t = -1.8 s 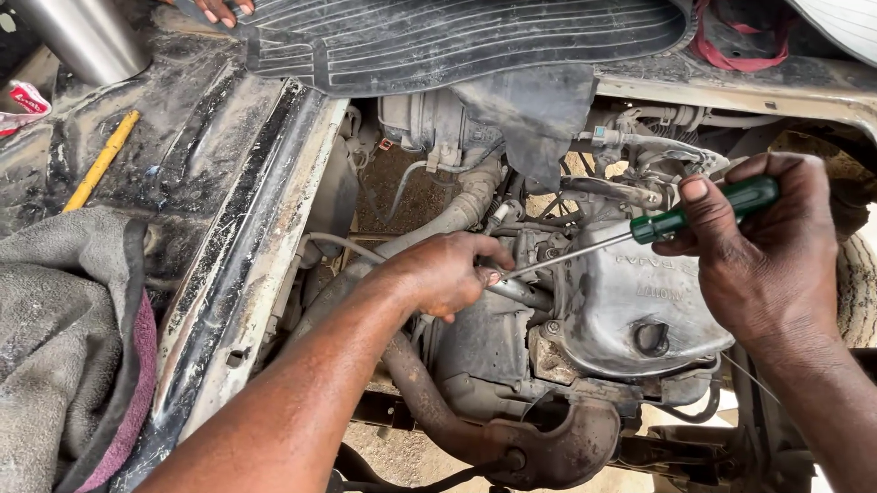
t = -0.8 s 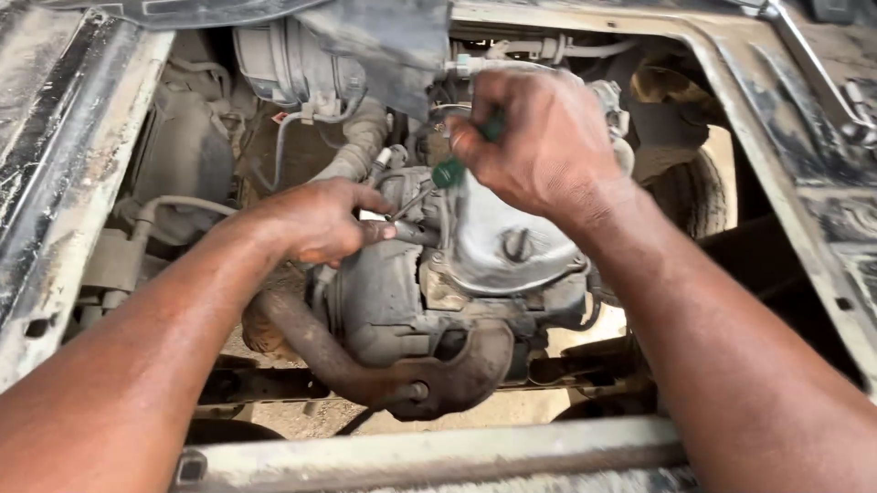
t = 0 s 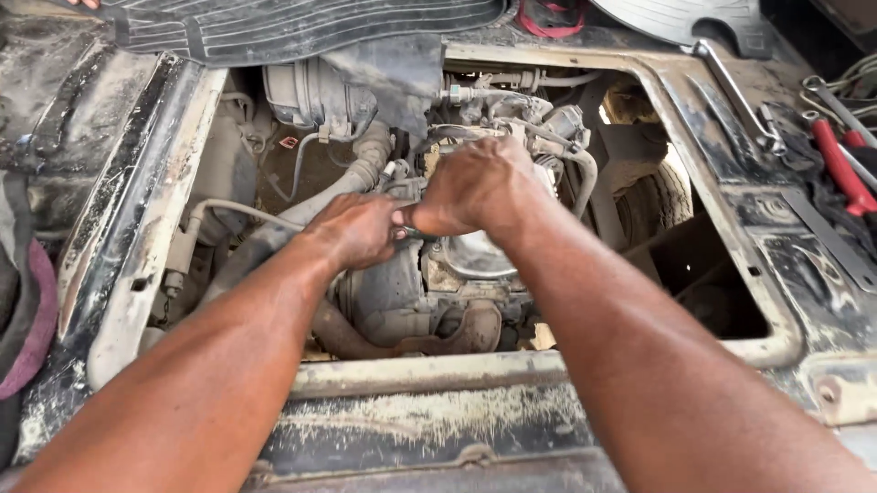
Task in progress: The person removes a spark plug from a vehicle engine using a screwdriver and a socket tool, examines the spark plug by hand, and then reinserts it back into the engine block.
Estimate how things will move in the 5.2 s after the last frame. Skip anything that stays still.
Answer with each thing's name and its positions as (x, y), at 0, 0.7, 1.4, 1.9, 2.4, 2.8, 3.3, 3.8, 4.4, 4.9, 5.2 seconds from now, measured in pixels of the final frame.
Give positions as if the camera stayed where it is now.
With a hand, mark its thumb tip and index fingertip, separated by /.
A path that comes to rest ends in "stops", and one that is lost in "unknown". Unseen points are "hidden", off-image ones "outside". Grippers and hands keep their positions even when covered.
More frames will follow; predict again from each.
green-handled screwdriver: (440, 182) (447, 188) (391, 149) (387, 187) (407, 140) (367, 115) outside outside outside outside hidden
metal tubular socket wrench: (410, 230) (401, 230) (391, 229) (395, 221) (396, 222) (372, 224) outside outside stops
grey spark plug wire with cap: (285, 223) (285, 223) (285, 223) (285, 223) (285, 223) (285, 223) (285, 223) (285, 223) (340, 181) (245, 211) (250, 228)
left hand: (389, 237)/(404, 239) (391, 227)/(401, 209) (389, 220)/(388, 190) (400, 225)/(397, 198) (388, 225)/(391, 210) (361, 212)/(362, 218) outside (249, 221)/(250, 213) (320, 216)/(343, 193) (330, 246)/(362, 211) (365, 240)/(372, 233)
right hand: (414, 210)/(467, 223) (430, 208)/(483, 200) (396, 186)/(451, 147) (389, 185)/(439, 133) (417, 135)/(454, 97) (475, 171)/(501, 132) (445, 166)/(480, 123) (449, 128)/(477, 119) (453, 145)/(474, 125) (455, 141)/(472, 123) (480, 116)/(512, 97)

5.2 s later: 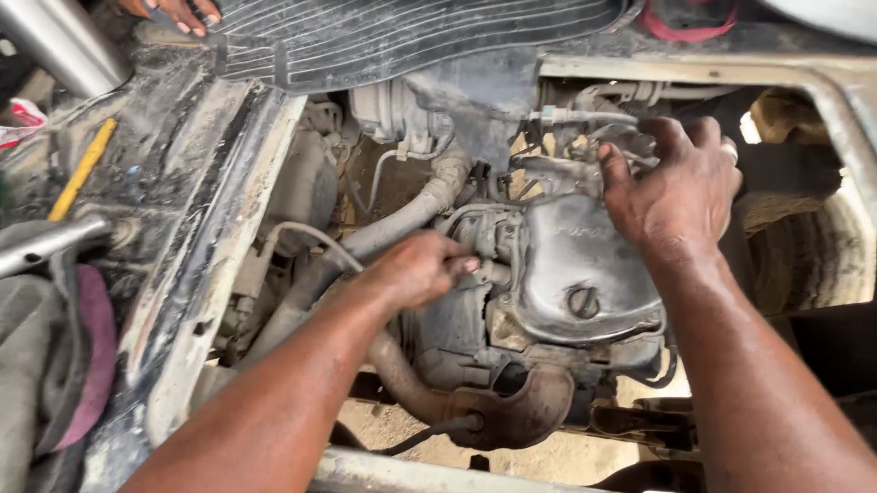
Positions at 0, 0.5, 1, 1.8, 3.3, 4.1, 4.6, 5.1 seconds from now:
grey spark plug wire with cap: (354, 264) (350, 240) (360, 244) (416, 274) stops
left hand: (460, 279)/(467, 269) (459, 282)/(468, 270) (477, 278)/(484, 273) (511, 231)/(507, 233) (519, 193)/(507, 190) (502, 202)/(489, 140) (491, 182)/(484, 117) (481, 177)/(487, 121)
right hand: (606, 158)/(647, 136) (639, 167)/(648, 155) (628, 172)/(648, 155) (646, 162)/(671, 147) (659, 239)/(634, 234) (655, 208)/(633, 240) (659, 203)/(636, 229) (652, 196)/(636, 207)

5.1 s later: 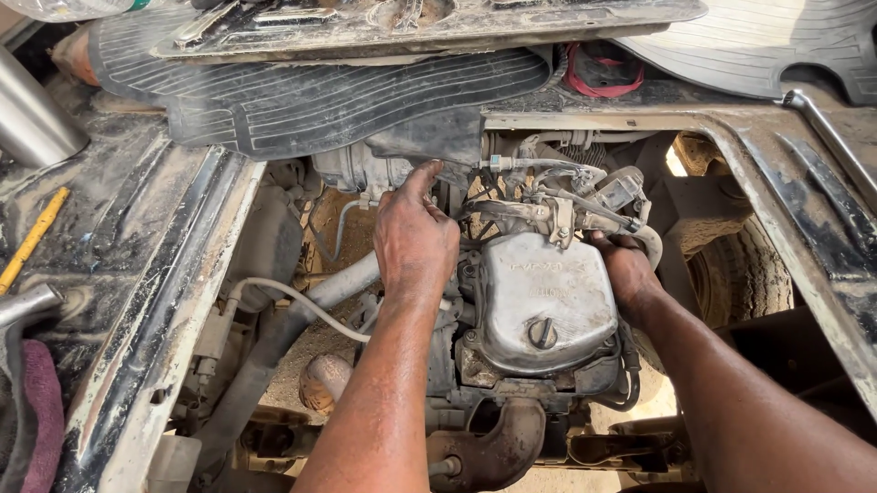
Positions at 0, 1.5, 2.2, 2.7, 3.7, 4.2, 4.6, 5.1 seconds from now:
left hand: (430, 221)/(431, 167) (492, 194)/(465, 197) (486, 189)/(463, 198) (489, 188)/(462, 200) (497, 192)/(476, 209) (490, 187)/(471, 186) (449, 195)/(429, 165) (461, 219)/(441, 196)
right hand: (598, 229)/(586, 239) (598, 225)/(575, 239) (600, 225)/(573, 237) (601, 225)/(571, 235) (600, 225)/(572, 235) (597, 232)/(575, 244) (621, 314)/(625, 311) (616, 275)/(624, 279)

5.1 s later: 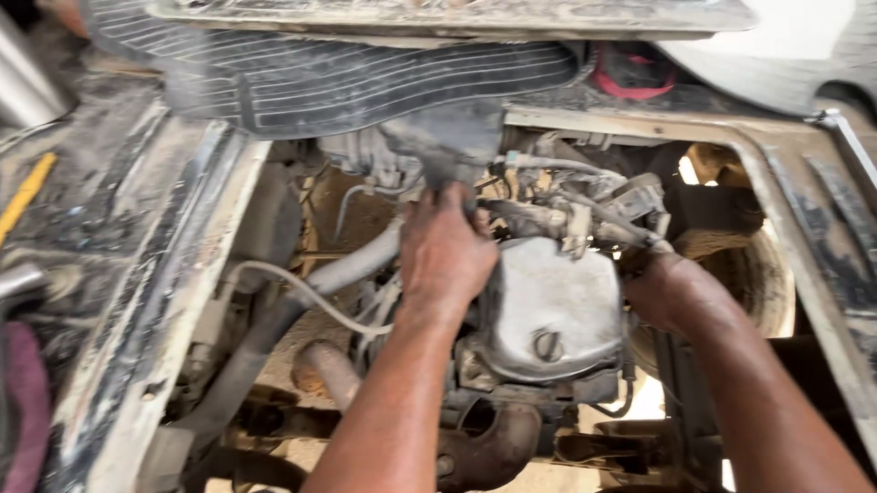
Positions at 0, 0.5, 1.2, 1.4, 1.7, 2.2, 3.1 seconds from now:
left hand: (480, 228)/(460, 201) (473, 212)/(453, 186) (490, 224)/(459, 202) (495, 210)/(460, 188) (453, 159)/(435, 173) (442, 193)/(424, 203) (471, 203)/(437, 214)
right hand: (626, 286)/(633, 290) (646, 331)/(668, 344) (644, 293)/(644, 289) (632, 288)/(639, 283) (631, 272)/(630, 272) (674, 225)/(725, 217) (764, 193)/(727, 220)

